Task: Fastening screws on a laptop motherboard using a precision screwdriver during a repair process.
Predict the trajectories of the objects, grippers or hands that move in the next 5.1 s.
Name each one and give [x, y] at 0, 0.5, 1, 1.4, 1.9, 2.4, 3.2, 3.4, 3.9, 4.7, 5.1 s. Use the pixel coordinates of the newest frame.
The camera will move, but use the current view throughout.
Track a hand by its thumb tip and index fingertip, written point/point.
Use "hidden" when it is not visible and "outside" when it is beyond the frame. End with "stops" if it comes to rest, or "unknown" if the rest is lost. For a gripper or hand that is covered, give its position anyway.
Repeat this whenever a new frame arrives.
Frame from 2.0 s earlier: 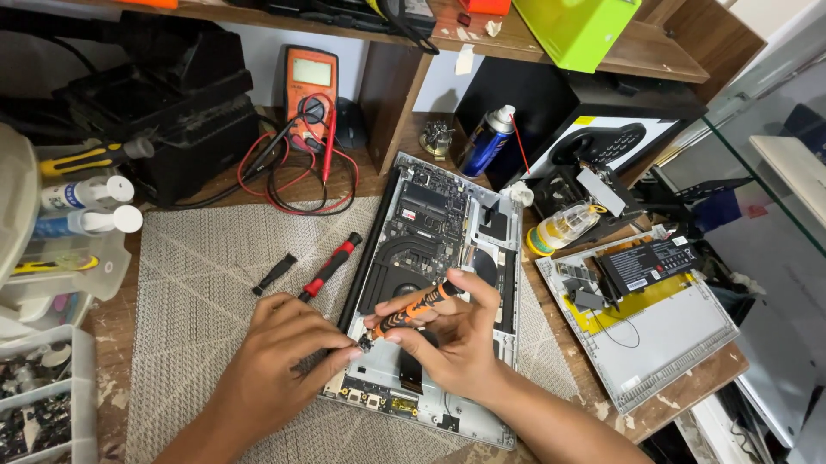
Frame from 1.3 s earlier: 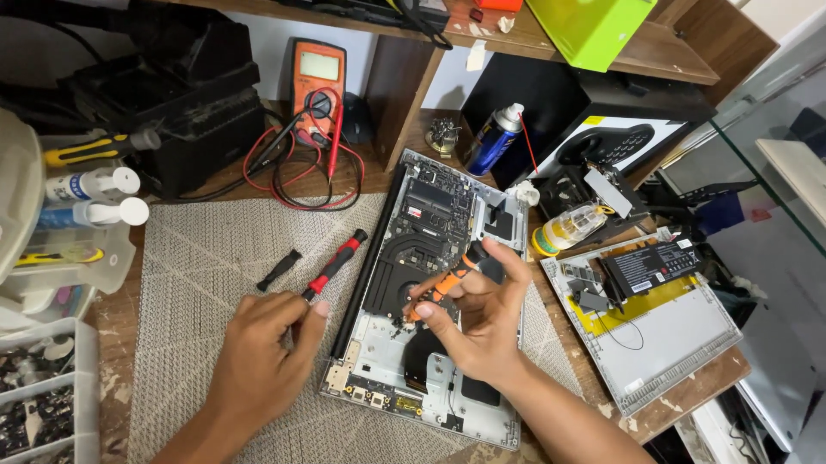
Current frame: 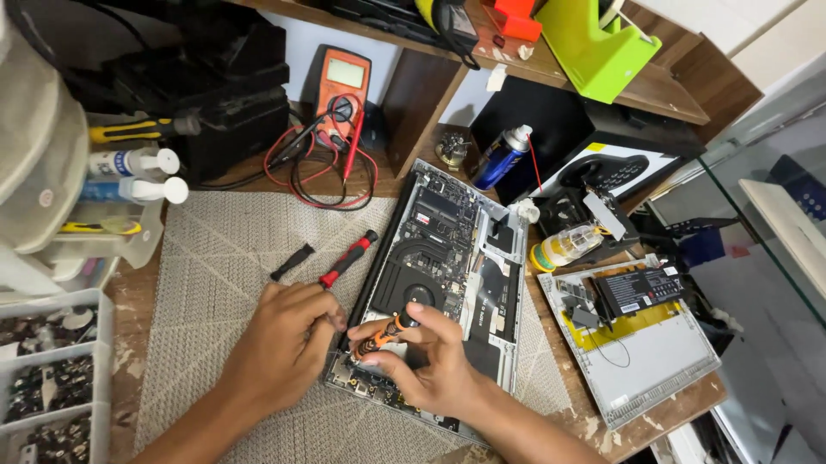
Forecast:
orange and black precision screwdriver: [383, 335] [372, 343] [370, 353] [365, 343] [367, 337] [363, 344] [364, 345] [368, 335] [361, 345] [369, 338] [358, 354]
right hand: [369, 362]/[405, 308] [364, 366]/[391, 318] [343, 389]/[386, 349] [341, 377]/[386, 344] [345, 369]/[384, 335] [337, 388]/[387, 346] [349, 372]/[379, 331] [344, 363]/[387, 330] [341, 379]/[377, 334] [357, 362]/[384, 324] [344, 381]/[373, 344]

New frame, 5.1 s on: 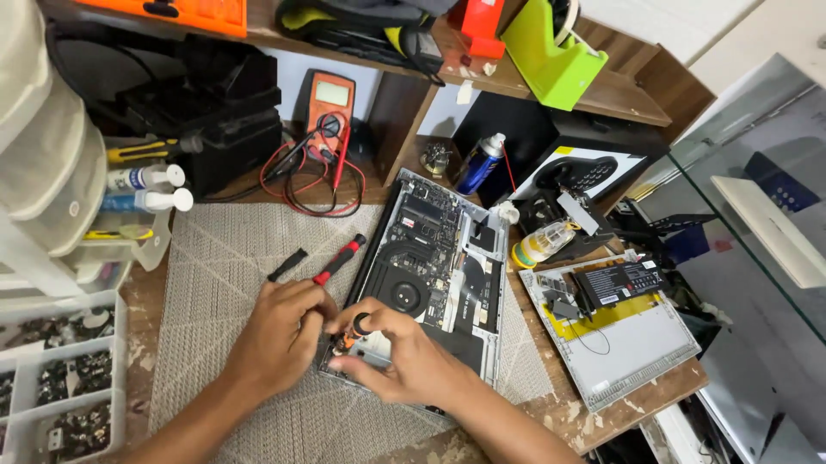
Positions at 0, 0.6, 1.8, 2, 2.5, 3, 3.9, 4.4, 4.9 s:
orange and black precision screwdriver: [350, 336] [364, 327] [410, 296] [410, 296] [407, 299] [406, 301] [457, 248] [448, 252] [441, 256]
left hand: [313, 312]/[328, 330] [377, 342]/[354, 337] [357, 352]/[353, 320] [353, 353]/[355, 317] [343, 327]/[349, 321] [330, 313]/[336, 304] [354, 349]/[354, 338] stops
right hand: [338, 363]/[362, 325] [353, 353]/[371, 323] [394, 320]/[431, 269] [394, 321]/[432, 268] [390, 326]/[424, 273] [391, 329]/[427, 273] [436, 259]/[483, 214] [424, 264]/[462, 216] [419, 269]/[455, 219]

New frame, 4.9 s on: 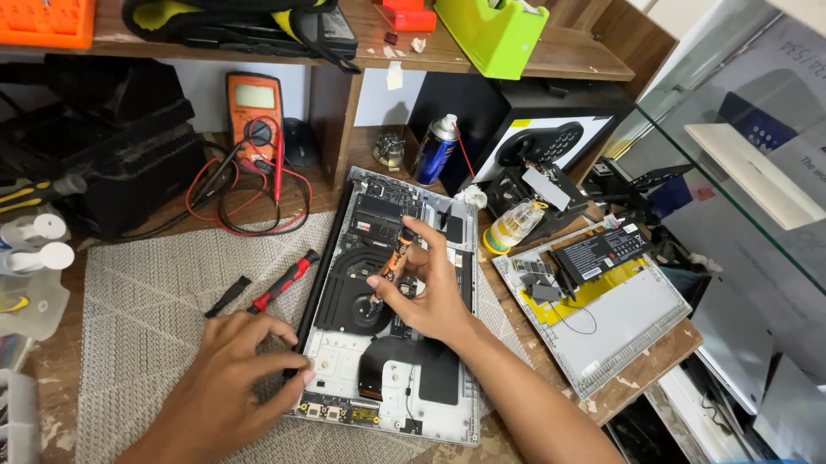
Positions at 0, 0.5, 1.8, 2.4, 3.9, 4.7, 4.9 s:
orange and black precision screwdriver: [394, 263] [383, 283] [365, 305] [361, 313] [342, 340] [317, 356] [313, 359]
left hand: [308, 381]/[309, 372] [313, 374]/[309, 352] [316, 374]/[307, 364] [316, 375]/[304, 365] [290, 357]/[300, 345] [297, 360]/[299, 353] [297, 359]/[300, 353]
right hand: [372, 281]/[402, 221] [372, 300]/[403, 225] [352, 325]/[380, 249] [347, 339]/[377, 263] [329, 366]/[358, 313] [316, 381]/[331, 335] [316, 384]/[327, 338]

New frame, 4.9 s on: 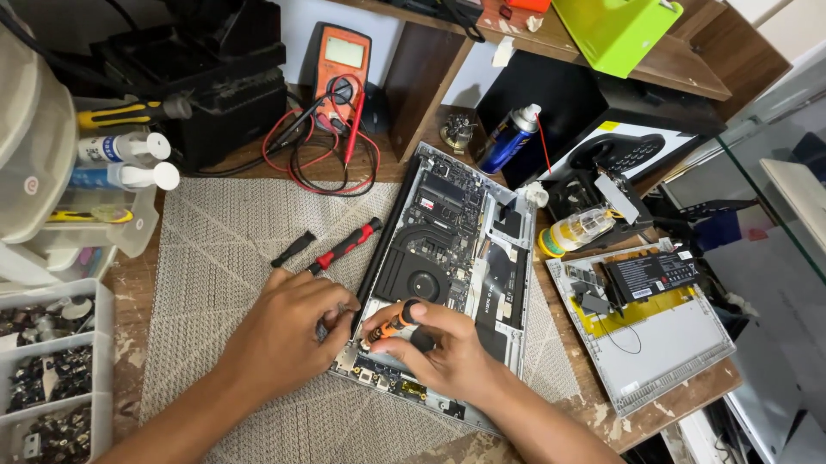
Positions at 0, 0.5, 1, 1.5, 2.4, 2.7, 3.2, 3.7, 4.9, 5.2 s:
right hand: [381, 352]/[414, 309] [364, 358]/[398, 304] [368, 353]/[410, 308] [378, 350]/[403, 311] [372, 351]/[401, 313] [360, 355]/[401, 322] [378, 344]/[403, 306] [368, 349]/[408, 308] [382, 345]/[400, 306] [372, 353]/[398, 321]

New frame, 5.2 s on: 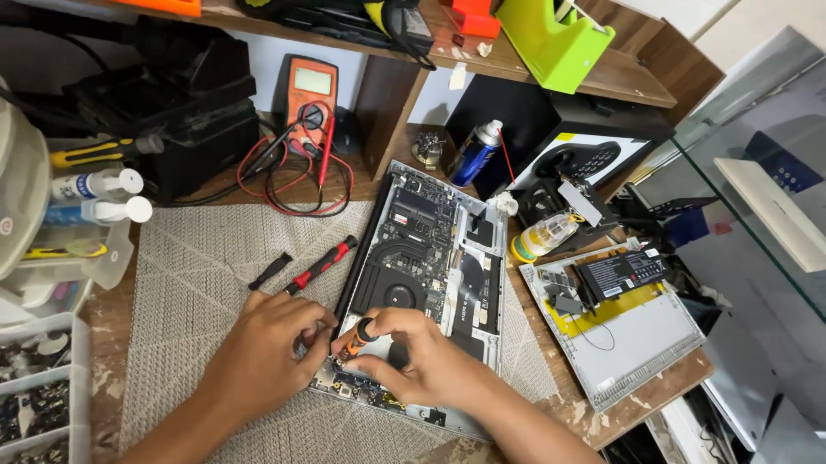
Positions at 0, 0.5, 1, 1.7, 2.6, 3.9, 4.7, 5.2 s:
left hand: [328, 342]/[332, 333] [330, 342]/[336, 330] [331, 338]/[330, 339] [329, 339]/[321, 345] [328, 337]/[334, 332] [315, 313]/[319, 298] [311, 312]/[319, 306] [305, 309]/[314, 298]
right hand: [350, 366]/[371, 333] [353, 369]/[372, 334] [347, 374]/[372, 336] [366, 371]/[371, 342] [402, 326]/[387, 330] [377, 368]/[377, 325] [347, 365]/[386, 341] [353, 370]/[390, 358]

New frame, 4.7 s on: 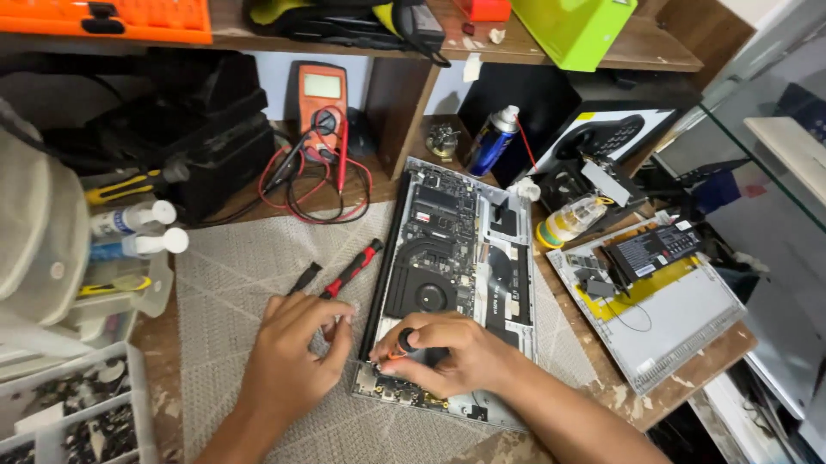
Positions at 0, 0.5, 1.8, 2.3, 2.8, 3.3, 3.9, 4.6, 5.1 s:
orange and black precision screwdriver: [399, 348] [400, 355] [456, 248] [432, 279] [431, 282] [430, 295] [425, 299] stops
left hand: [344, 322]/[351, 316] [338, 319]/[345, 308] [369, 342]/[360, 323] [390, 361]/[374, 337] [375, 344]/[376, 335] [374, 343]/[378, 332] [374, 348]/[379, 333] stops
right hand: [386, 375]/[423, 349] [392, 378]/[427, 364] [437, 267]/[472, 221] [416, 302]/[457, 245] [420, 302]/[462, 252] [413, 318]/[463, 272] [411, 323]/[459, 279] stops

